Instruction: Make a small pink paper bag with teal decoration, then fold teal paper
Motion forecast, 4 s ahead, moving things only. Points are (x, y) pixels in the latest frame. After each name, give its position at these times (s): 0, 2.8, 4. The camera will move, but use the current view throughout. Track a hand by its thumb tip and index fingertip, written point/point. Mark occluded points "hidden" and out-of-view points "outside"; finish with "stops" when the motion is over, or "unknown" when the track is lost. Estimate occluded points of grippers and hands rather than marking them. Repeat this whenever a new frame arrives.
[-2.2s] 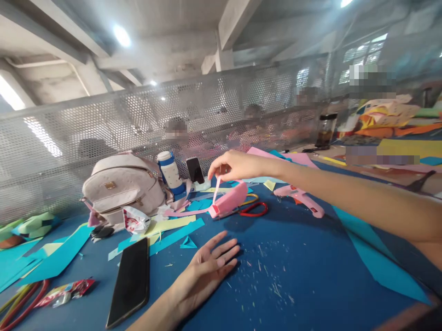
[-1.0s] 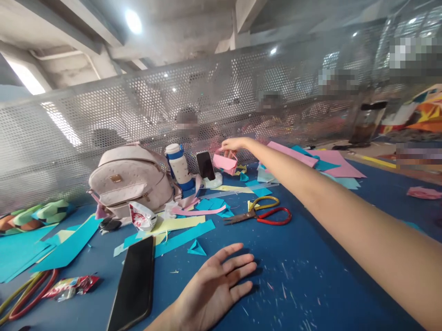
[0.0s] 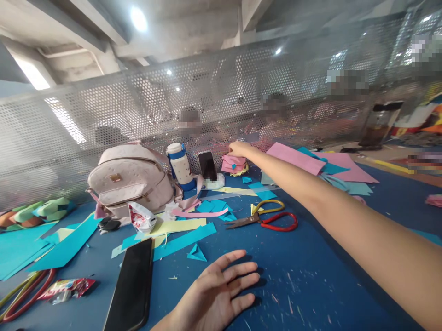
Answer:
flat pink paper sheet: (349, 168) hidden (345, 159)

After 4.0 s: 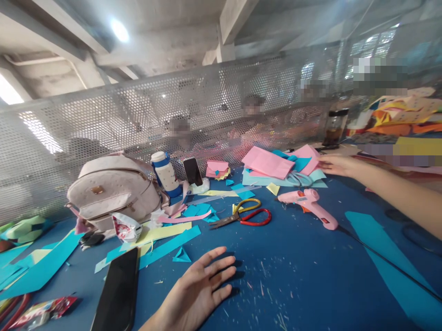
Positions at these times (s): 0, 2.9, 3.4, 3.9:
light teal paper sheet: (300, 177) (256, 164) (245, 140) hidden
flat pink paper sheet: (307, 158) (315, 173) stops
left hand: (214, 268)/(224, 249) (239, 142)/(240, 143) (201, 114)/(202, 120) unknown
right hand: (311, 158)/(312, 157) (274, 168)/(275, 170) unknown

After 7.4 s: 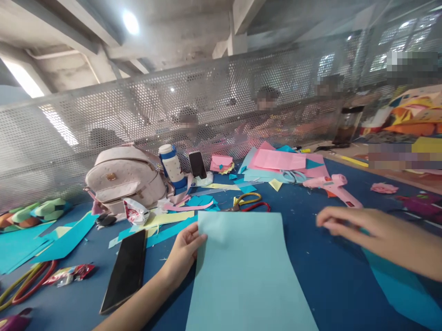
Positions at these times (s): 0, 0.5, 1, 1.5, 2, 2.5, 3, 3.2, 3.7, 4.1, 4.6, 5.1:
light teal paper sheet: (245, 274) (270, 293) (269, 287) (263, 271) (281, 259) (288, 265) (284, 262) (275, 254) (257, 265) (262, 271) (261, 278) (261, 277)
scissors with red and yellow handles: (245, 203) (237, 205) (236, 195) stops
left hand: (211, 235)/(214, 224) (227, 272)/(233, 274) (221, 258)/(233, 265) (217, 239)/(220, 235) (207, 219)/(197, 199) (226, 251)/(236, 239) (216, 237)/(213, 210) (211, 222)/(201, 202) unknown

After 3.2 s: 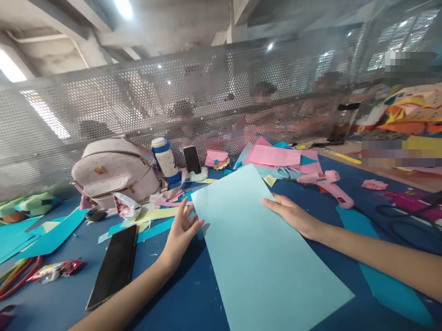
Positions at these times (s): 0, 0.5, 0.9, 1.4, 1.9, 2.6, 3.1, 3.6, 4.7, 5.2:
light teal paper sheet: (266, 248) (247, 259) (252, 265) (251, 272) (251, 271) (251, 264) (247, 269) (242, 228) (244, 256) (246, 255)
right hand: (261, 200)/(253, 199) (260, 211)/(253, 213) (265, 218)/(247, 223) (257, 251)/(238, 224) (260, 255)/(238, 229) (269, 205)/(249, 197) (260, 222)/(246, 217) (260, 202)/(254, 196) (260, 250)/(237, 223) (255, 240)/(233, 219)

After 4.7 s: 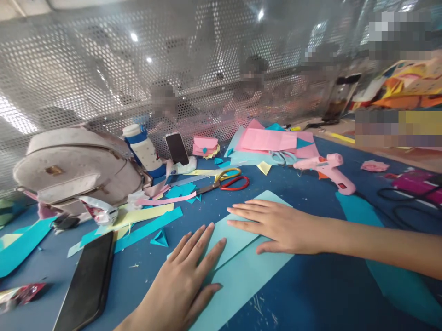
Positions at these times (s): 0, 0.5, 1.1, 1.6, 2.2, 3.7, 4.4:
left hand: (217, 281)/(226, 242) (209, 271)/(223, 239) (205, 302)/(241, 279) (209, 312)/(242, 285) (221, 328)/(241, 284) (213, 320)/(236, 279) (214, 324)/(236, 279)
right hand: (256, 251)/(230, 222) (250, 239)/(225, 218) (271, 270)/(238, 250) (273, 276)/(240, 256) (274, 275)/(241, 257) unknown

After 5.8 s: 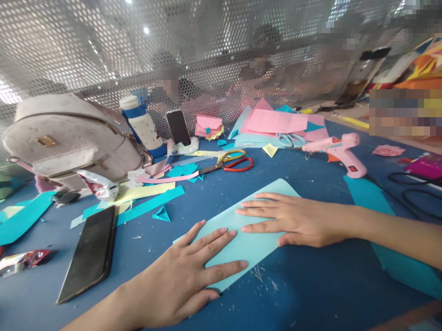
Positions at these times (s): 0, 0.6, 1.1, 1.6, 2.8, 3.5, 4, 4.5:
light teal paper sheet: (245, 236) (245, 236) (246, 231) (248, 230) (244, 227) (244, 230) stops
left hand: (217, 295)/(248, 267) (218, 294)/(248, 266) (217, 293)/(248, 267) (216, 293)/(247, 268) (220, 301)/(247, 272) (221, 311)/(245, 275) stops

